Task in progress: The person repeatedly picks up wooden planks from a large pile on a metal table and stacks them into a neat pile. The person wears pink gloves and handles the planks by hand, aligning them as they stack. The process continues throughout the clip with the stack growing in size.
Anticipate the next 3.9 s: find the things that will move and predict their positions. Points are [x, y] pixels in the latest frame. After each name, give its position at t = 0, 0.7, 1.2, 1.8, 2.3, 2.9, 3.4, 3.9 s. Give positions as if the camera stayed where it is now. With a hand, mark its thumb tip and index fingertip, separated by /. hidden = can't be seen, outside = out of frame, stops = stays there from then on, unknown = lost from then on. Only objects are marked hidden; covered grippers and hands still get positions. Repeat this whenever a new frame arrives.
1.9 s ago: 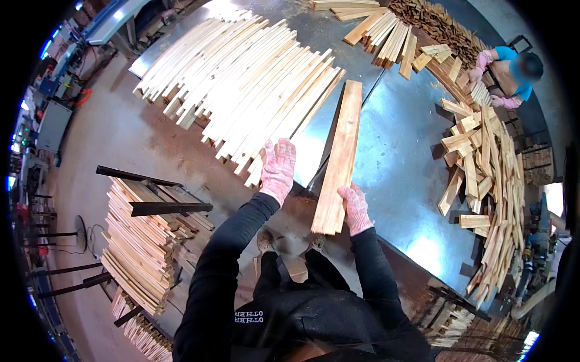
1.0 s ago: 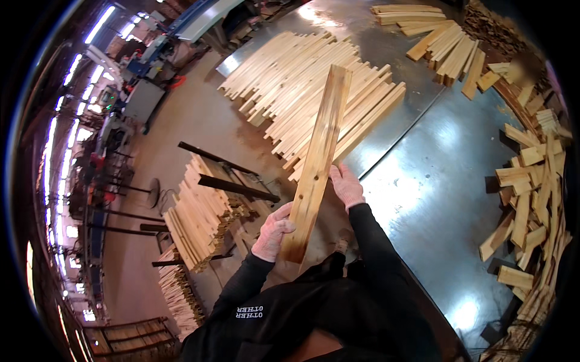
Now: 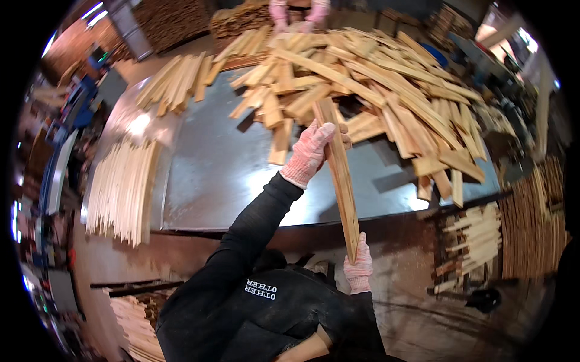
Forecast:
knotty wooden plank: [340, 176] [487, 273] [479, 269] hidden hidden hidden hidden hidden
brownish wooden plank: [335, 172] [482, 172] [485, 179] [485, 179] hidden hidden hidden hidden
bundle of long wooden planks: hidden hidden hidden [454, 143] [426, 136] [325, 184] [333, 168] [335, 156]
light wooden plank: hidden [462, 186] [462, 186] [462, 186] [462, 186] [343, 140] [328, 174] [323, 156]
left hand: [328, 123]/[343, 126] [435, 193]/[439, 183] [448, 162]/[457, 139] [449, 175]/[457, 154] [432, 127]/[418, 114] [328, 182]/[320, 187] [343, 178]/[340, 176] [353, 172]/[349, 172]
right hand: [348, 255]/[362, 233] [463, 276]/[462, 285] [466, 273]/[463, 281] [467, 271]/[466, 270] [472, 186]/[474, 172] [372, 172]/[359, 167] [357, 97]/[358, 79] [390, 192]/[380, 181]

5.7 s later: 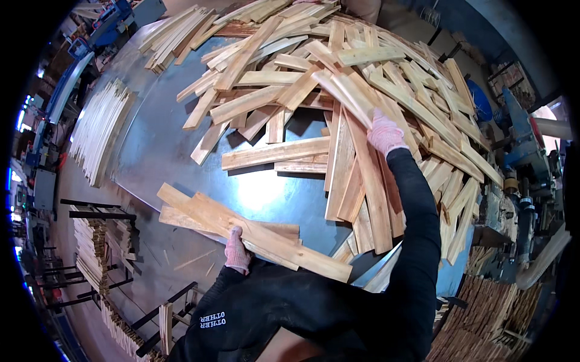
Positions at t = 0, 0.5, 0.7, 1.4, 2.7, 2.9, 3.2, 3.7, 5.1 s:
bundle of long wooden planks: [245, 232] [262, 214] [268, 218] [245, 205] [183, 164] [183, 160] [179, 163] [180, 164] [150, 177]
reddish wooden plank: hidden hidden hidden hidden [151, 177] [128, 180] stops
left hand: [237, 228]/[242, 226] [225, 217]/[240, 209] [235, 213]/[245, 208] [254, 212]/[248, 212] [156, 184]/[154, 179] [161, 186]/[148, 178] [192, 194]/[172, 182] [199, 204]/[178, 189] [159, 197]/[174, 194]
right hand: [369, 132]/[375, 113] [252, 223]/[251, 200] [280, 191]/[280, 172] [285, 233]/[293, 193] [197, 192]/[203, 173] [200, 188]/[204, 172] [202, 196]/[200, 174] [211, 203]/[202, 186] [257, 235]/[281, 216]

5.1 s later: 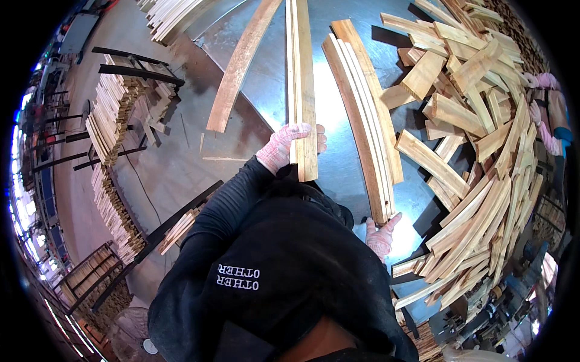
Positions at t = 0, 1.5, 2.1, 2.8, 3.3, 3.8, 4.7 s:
bundle of long wooden planks: [300, 86] [291, 88] [296, 90] [304, 71] [295, 64] [273, 68] outside
reddish wooden plank: [239, 60] [239, 60] [239, 60] [244, 54] [280, 62] [258, 62] hidden
left hand: [307, 129]/[322, 130] [281, 136]/[295, 136] [292, 133]/[305, 133] [240, 110]/[225, 103] [281, 129]/[254, 105] [237, 116]/[273, 109] [315, 16]/outside
right hand: [368, 218]/[396, 214] [358, 175]/[369, 163] [299, 147]/[319, 124] [289, 121]/[325, 95] [286, 109]/[303, 90] [310, 115]/[321, 98] outside

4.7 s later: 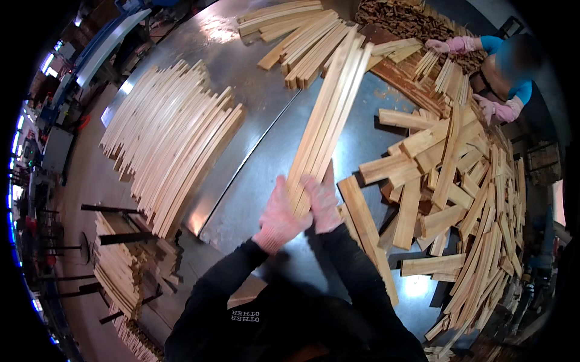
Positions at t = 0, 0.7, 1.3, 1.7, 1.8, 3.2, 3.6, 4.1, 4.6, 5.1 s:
bundle of long wooden planks: [328, 118] [342, 49] [316, 46] hidden hidden hidden hidden hidden hidden hidden
golden wooden plank: [369, 237] [365, 240] [361, 243] [356, 244] [358, 242] [322, 254] [314, 253] [300, 248] [297, 240] [291, 255]
pale plank with dark knots: [352, 231] [352, 231] [349, 249] [347, 260] [348, 259] [323, 263] [324, 265] [309, 255] [303, 245] hidden
tan wooden plank: hidden hidden hidden hidden hidden [365, 286] [325, 262] [308, 258] [298, 240] [287, 246]
wide knotty plank: hidden hidden hidden hidden hidden hidden hidden hidden [397, 244] [304, 236]
small bunch of wooden planks: hidden hidden hidden hidden hidden [418, 171] [418, 171] [405, 163] [397, 204] [397, 204]
left hand: [310, 209]/[284, 177] [336, 66]/[328, 60] [304, 55]/[300, 41] [305, 254]/[308, 244] [313, 274]/[317, 266] [326, 280]/[332, 274] [322, 269]/[324, 266] [310, 266]/[310, 263] [309, 252]/[306, 246] [292, 256]/[295, 250]
right hand: [306, 175]/[325, 152] [340, 167]/[354, 149] [338, 211]/[346, 194] [350, 283]/[375, 263] [354, 281]/[375, 263] [314, 298]/[328, 265] [435, 213]/[438, 192] [404, 155]/[433, 154] [380, 265]/[410, 240] [317, 266]/[318, 234]

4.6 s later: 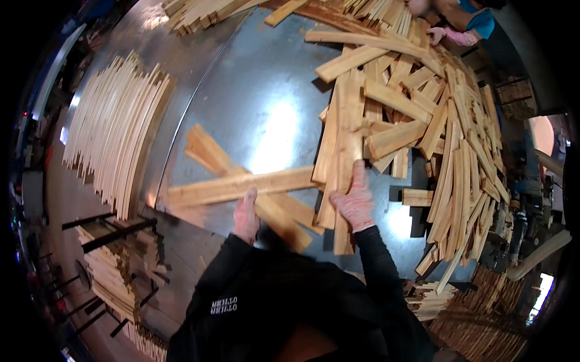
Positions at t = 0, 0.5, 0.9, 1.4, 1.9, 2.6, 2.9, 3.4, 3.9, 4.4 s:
golden wooden plank: [249, 188] [248, 206] [245, 189] [217, 145] [223, 177] [206, 161] [165, 149] [159, 144] stops
tan wooden plank: [245, 186] [237, 194] [248, 186] hidden hidden hidden hidden hidden hidden hidden
wide knotty plank: [347, 167] [248, 179] [247, 191] hidden hidden hidden hidden hidden hidden hidden
small bunch of wooden planks: [333, 127] [333, 127] [340, 137] [323, 128] [351, 179] [219, 145] [186, 142] [218, 142] [254, 148] [254, 133]
yellowish wooden plank: hidden hidden hidden hidden hidden hidden hidden [351, 70] [351, 70] [311, 112]
left hand: [257, 195]/[255, 190] [243, 203]/[248, 198] [238, 186]/[238, 182] [219, 177]/[198, 162] [217, 200]/[219, 189] [199, 183]/[202, 178] [146, 189]/[142, 185] [203, 165]/[205, 158] [265, 188]/[267, 183] [256, 173]/[270, 177]
right hand: [334, 193]/[361, 160] [266, 206]/[259, 173] [317, 183]/[349, 158] [309, 137]/[345, 114] [354, 216]/[341, 199] [219, 190]/[219, 172] [175, 188]/[181, 172] [230, 160]/[230, 155] [274, 102]/[309, 88] [282, 169]/[304, 138]

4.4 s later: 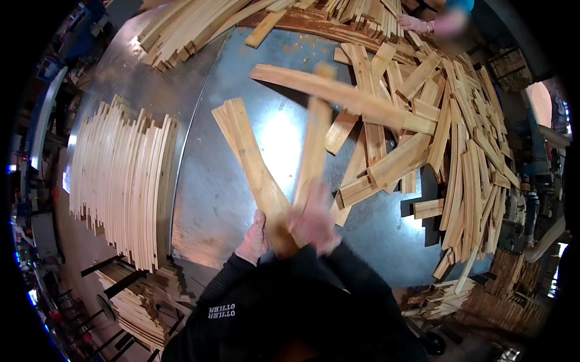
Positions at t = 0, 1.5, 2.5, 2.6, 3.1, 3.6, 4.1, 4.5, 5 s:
small bunch of wooden planks: [256, 176] [236, 175] [219, 25] [222, 27] [236, 26] [236, 26] [236, 26] [236, 26] hidden
yellowish wooden plank: [314, 149] [247, 165] hidden hidden hidden hidden hidden hidden hidden
dark-streaked wooden plank: hidden hidden hidden hidden [348, 97] [279, 149] [265, 170] [252, 184] [263, 183]
wide yellow plank: hidden hidden [349, 95] [349, 95] [349, 95] [345, 116] [293, 176] [277, 191] [270, 187]
slim wooden plank: hidden hidden hidden hidden [363, 152] [363, 152] [363, 152] [326, 164] [287, 183]
left hand: [265, 214]/[279, 212] [253, 218]/[248, 209] [202, 50]/[193, 53] [203, 50]/[194, 51] [286, 146]/[286, 138] [284, 163]/[292, 168] [278, 193]/[283, 192] [263, 208]/[266, 207] [272, 213]/[259, 204]
right hand: [290, 209]/[309, 174] [256, 189]/[256, 174] [315, 142]/[323, 130] [326, 137]/[335, 125] [340, 144]/[361, 142] [309, 158]/[338, 138] [331, 177]/[339, 169] [311, 191]/[315, 182] [274, 233]/[292, 208]

